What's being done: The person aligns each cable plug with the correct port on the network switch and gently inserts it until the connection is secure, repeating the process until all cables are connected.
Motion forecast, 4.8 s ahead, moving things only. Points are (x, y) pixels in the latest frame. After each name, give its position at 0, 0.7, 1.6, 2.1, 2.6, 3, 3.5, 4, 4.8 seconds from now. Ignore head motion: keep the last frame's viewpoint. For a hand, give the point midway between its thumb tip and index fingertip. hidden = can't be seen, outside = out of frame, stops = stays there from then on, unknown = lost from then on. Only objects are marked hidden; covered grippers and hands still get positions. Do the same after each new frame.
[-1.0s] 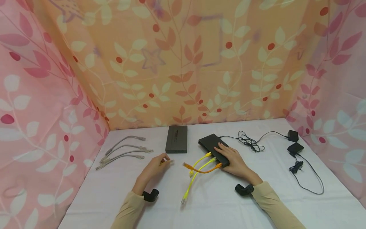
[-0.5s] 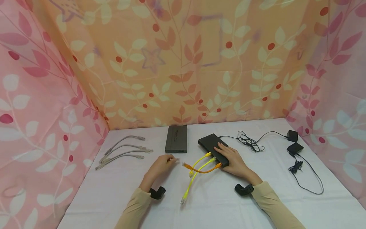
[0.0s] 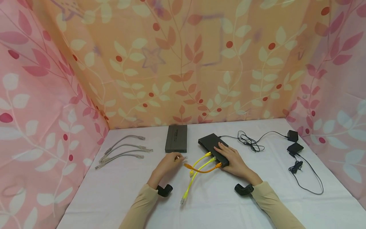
black network switch with cables: (213, 148) (213, 148) (213, 148) (213, 148) (213, 148) (212, 148) (213, 147) (215, 147) (223, 145)
yellow ethernet cable: (182, 159) (192, 156) (199, 152) (199, 153) (187, 165) (186, 164) (186, 163) (187, 162) (195, 154)
left hand: (183, 160) (194, 158) (202, 153) (204, 152) (203, 152) (203, 152) (206, 151) (204, 151) (209, 146)

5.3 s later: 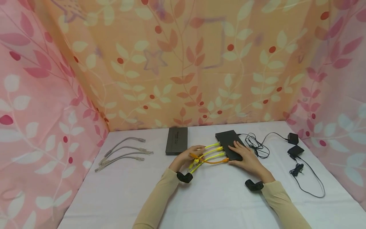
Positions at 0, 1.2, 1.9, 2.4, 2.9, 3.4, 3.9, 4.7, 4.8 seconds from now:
black network switch with cables: (231, 144) (236, 136) (236, 134) stops
yellow ethernet cable: (205, 148) (211, 139) (209, 134) stops
left hand: (205, 149) (199, 152) (192, 150) (181, 145) (170, 143) stops
right hand: (229, 155) (233, 145) unknown

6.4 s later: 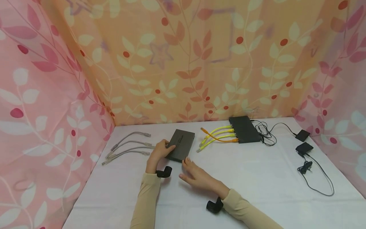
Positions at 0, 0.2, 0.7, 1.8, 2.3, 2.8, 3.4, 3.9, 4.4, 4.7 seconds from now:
left hand: (170, 145) (170, 146) (179, 146) (183, 147) (183, 148) (183, 150) stops
right hand: (181, 170) (179, 172) (177, 177) (216, 161) (243, 151) (266, 148) (295, 151) (302, 155) (299, 156) (288, 150)

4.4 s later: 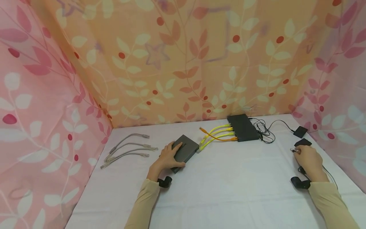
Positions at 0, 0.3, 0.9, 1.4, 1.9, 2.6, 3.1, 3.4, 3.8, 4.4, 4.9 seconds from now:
black power adapter with cord: (303, 144) (304, 143) (303, 144) (302, 144) (302, 145) (300, 147) (296, 148) (291, 149) (289, 150) stops
right hand: (298, 152) (287, 147) (261, 142) (243, 143) (227, 148) (213, 161) (207, 162) (204, 162) (202, 161) (200, 160) (199, 159)

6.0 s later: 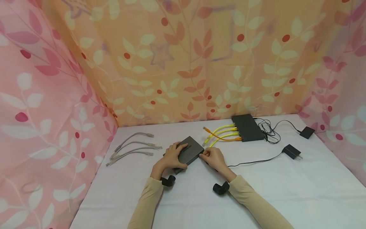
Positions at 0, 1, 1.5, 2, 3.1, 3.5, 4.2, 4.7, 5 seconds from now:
gray network switch: (186, 153) (186, 154) (187, 155) (187, 158) (187, 159) (188, 160) (198, 161) (205, 161) (209, 162)
left hand: (187, 155) (187, 155) (188, 156) (191, 157) (173, 151) (176, 152) (184, 155) (189, 156) (190, 156)
right hand: (201, 157) (203, 154) (205, 150) (202, 148) (190, 164) (190, 166) (197, 168) (204, 168) (209, 168)

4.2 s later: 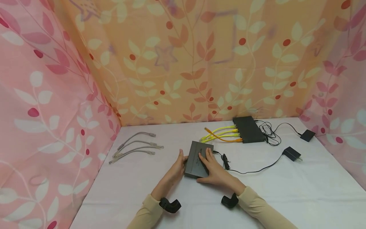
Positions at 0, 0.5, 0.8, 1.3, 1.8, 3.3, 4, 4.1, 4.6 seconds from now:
gray network switch: (199, 160) (206, 160) (209, 161) (213, 161) (215, 161) (225, 156) stops
left hand: (185, 154) (190, 155) (191, 156) (191, 155) (193, 154) (206, 149) (192, 144) (187, 143) (166, 141)
right hand: (197, 168) (205, 168) (210, 168) (214, 167) (213, 168) (226, 159) stops

